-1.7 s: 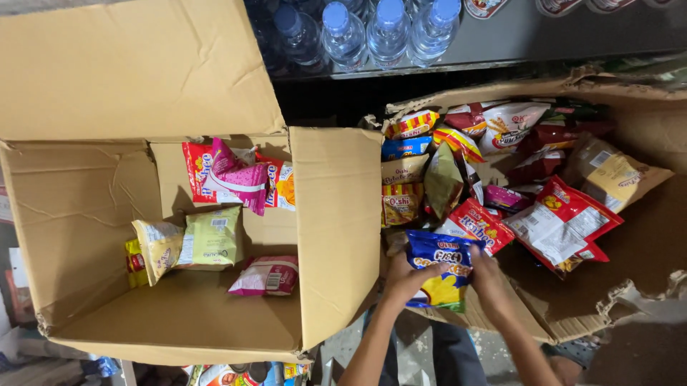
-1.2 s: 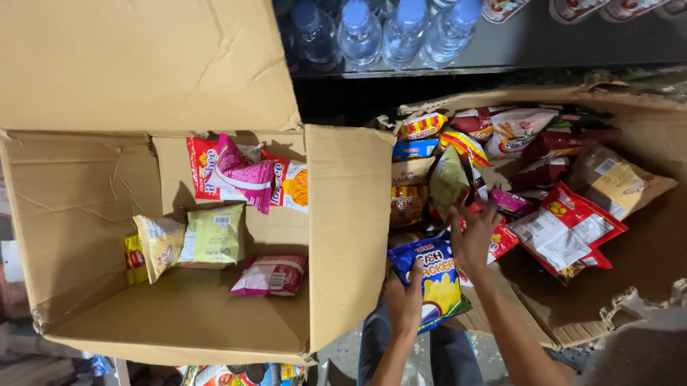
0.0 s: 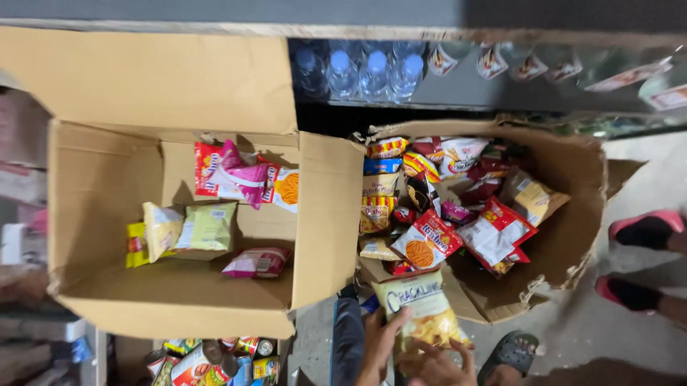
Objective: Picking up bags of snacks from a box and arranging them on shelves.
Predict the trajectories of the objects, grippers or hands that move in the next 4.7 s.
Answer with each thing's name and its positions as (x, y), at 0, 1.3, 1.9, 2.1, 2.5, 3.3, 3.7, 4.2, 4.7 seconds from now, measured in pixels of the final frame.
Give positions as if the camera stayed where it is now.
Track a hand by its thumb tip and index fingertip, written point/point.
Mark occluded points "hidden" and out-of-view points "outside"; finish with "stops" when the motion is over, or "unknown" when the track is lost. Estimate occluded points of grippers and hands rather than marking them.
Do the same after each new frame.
blue Oishi Fish Crackers bag: (371, 306) (372, 281) (390, 278) (379, 291) (390, 364) outside outside outside outside
blue Oishi Fish Crackers bag: hidden hidden (504, 252) (556, 260) outside outside outside outside outside
pale green Oishi Cracklings bag: (421, 314) (409, 281) (429, 269) (420, 288) (447, 353) outside outside outside outside
red and white snack bag: (496, 232) (467, 206) (458, 207) (458, 207) (458, 207) (458, 207) (458, 207) (458, 207) hidden
left hand: (408, 312)/(408, 308) (399, 279)/(396, 278) (418, 266)/(417, 265) (413, 287)/(406, 282) (437, 375)/(436, 354) outside outside outside outside
right hand: (414, 375)/(416, 347) (497, 244)/(496, 236) (503, 272)/(502, 253) (551, 291)/(549, 274) outside outside outside outside outside

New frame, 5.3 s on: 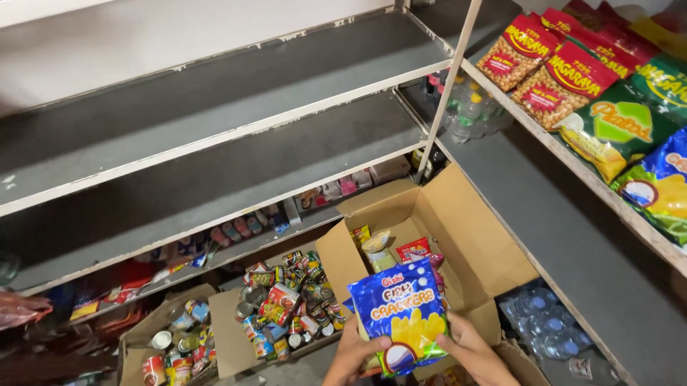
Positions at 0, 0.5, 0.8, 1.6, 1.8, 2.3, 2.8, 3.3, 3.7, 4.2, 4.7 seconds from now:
blue Oishi Fish Crackers bag: (345, 259) (352, 176) (336, 107) (302, 45) (308, 44) (309, 44) (317, 45) (336, 40) (379, 33) (371, 28) (365, 30)
blue Oishi Fish Crackers bag: (401, 317) (403, 176) (388, 109) (390, 20) (380, 15) (374, 16) (357, 7) stops
pale green Oishi Cracklings bag: (361, 327) (356, 178) (350, 117) (329, 70) (335, 68) (337, 70) (341, 72) (342, 75) (330, 69) (332, 64) (349, 69)
left hand: (387, 339)/(379, 307) (368, 183)/(373, 178) (354, 111)/(357, 106) (312, 57)/(305, 52) (317, 58)/(311, 53) (319, 63)/(313, 58) (327, 72)/(323, 62) (326, 73)/(324, 62) (320, 67)/(316, 72) (340, 79)/(316, 72) (346, 84)/(332, 70)
right hand: (433, 343)/(422, 314) (428, 196)/(420, 179) (406, 132)/(402, 121) (407, 34)/(406, 31) (396, 31)/(395, 28) (388, 29)/(396, 22) (354, 66)/(350, 62) (361, 69)/(357, 55) (397, 38)/(396, 32) (390, 28)/(388, 26) (403, 80)/(400, 77)

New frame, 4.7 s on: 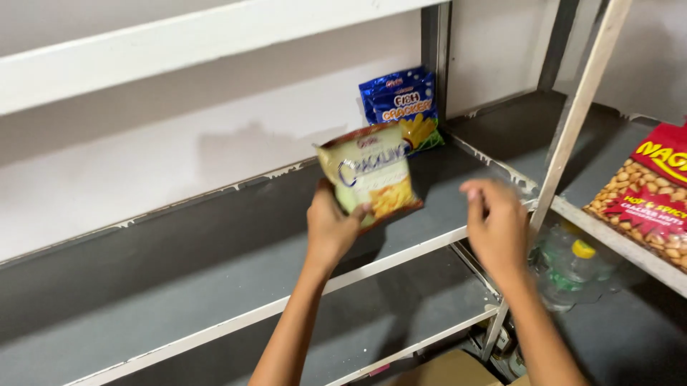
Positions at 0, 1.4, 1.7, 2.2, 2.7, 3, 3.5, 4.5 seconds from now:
pale green Oishi Cracklings bag: (372, 175) (415, 116) (422, 118) (422, 118) hidden hidden hidden hidden
left hand: (370, 201)/(343, 178) (437, 161)/(452, 149) (458, 173)/(473, 136) (435, 306)/(436, 245) outside outside outside outside
right hand: (473, 189)/(468, 183) (452, 234)/(459, 216) (451, 239)/(459, 219) (488, 297)/(481, 250) outside outside outside outside

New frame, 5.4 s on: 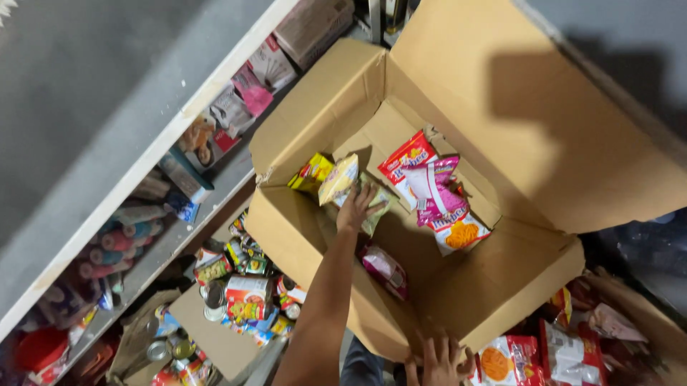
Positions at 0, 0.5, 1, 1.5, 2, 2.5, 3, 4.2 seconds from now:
pale green Oishi Cracklings bag: (367, 206) (388, 254) (429, 270) outside outside (516, 383) (511, 378) (517, 373)
red and white snack bag: (571, 356) (571, 356) (571, 356) (571, 356) (574, 330) (606, 363) (676, 374) (612, 293)
red Oishi Rinbee bag: (507, 361) (507, 361) (507, 361) (507, 361) (507, 361) (535, 352) (662, 329) (641, 317)
red Chippy bag: hidden hidden hidden hidden hidden hidden (593, 351) (636, 363)
left hand: (363, 219)/(388, 201) (379, 253)/(387, 226) (422, 290)/(414, 246) outside/(499, 351) outside/(470, 334) (494, 377)/(473, 328) (491, 369)/(466, 325) (494, 368)/(488, 335)
right hand: (411, 357)/(420, 328) (411, 290)/(440, 259) (449, 259)/(451, 255) (549, 359)/(520, 359) (559, 324)/(590, 313) (554, 366)/(555, 352) (634, 348)/(672, 354) (581, 334)/(605, 323)

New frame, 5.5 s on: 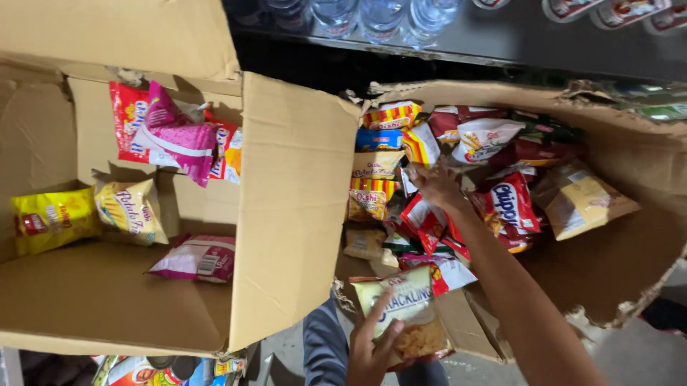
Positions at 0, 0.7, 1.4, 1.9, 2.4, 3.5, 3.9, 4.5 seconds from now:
pale green Oishi Cracklings bag: (404, 317) (383, 316) outside hidden hidden hidden hidden hidden
striped Oishi Prawn Crackers bag: (421, 144) (479, 288) hidden hidden hidden hidden hidden hidden
left hand: (397, 322)/(388, 292) (420, 371)/(383, 302) outside unknown
right hand: (414, 176)/(412, 163) (530, 302)/(530, 278) outside unknown

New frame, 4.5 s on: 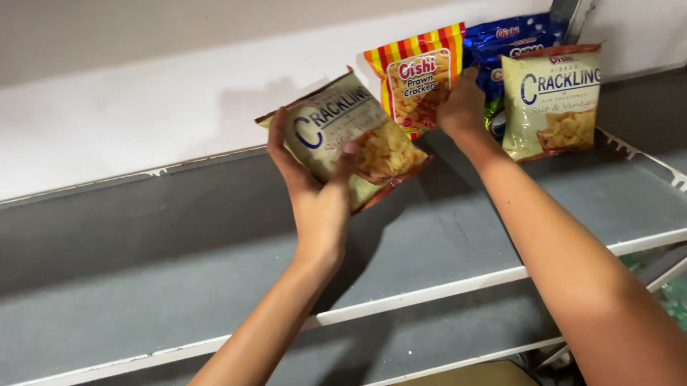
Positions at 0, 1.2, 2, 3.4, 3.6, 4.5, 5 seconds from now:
pale green Oishi Cracklings bag: (346, 142) (587, 123) (624, 128) hidden hidden hidden hidden
striped Oishi Prawn Crackers bag: (419, 80) (434, 95) (434, 95) hidden hidden hidden hidden
left hand: (353, 147)/(281, 110) (571, 150)/(523, 110) (620, 163)/(686, 104) outside outside outside outside
right hand: (445, 92)/(459, 77) outside/(685, 244) (672, 269)/(675, 250) unknown

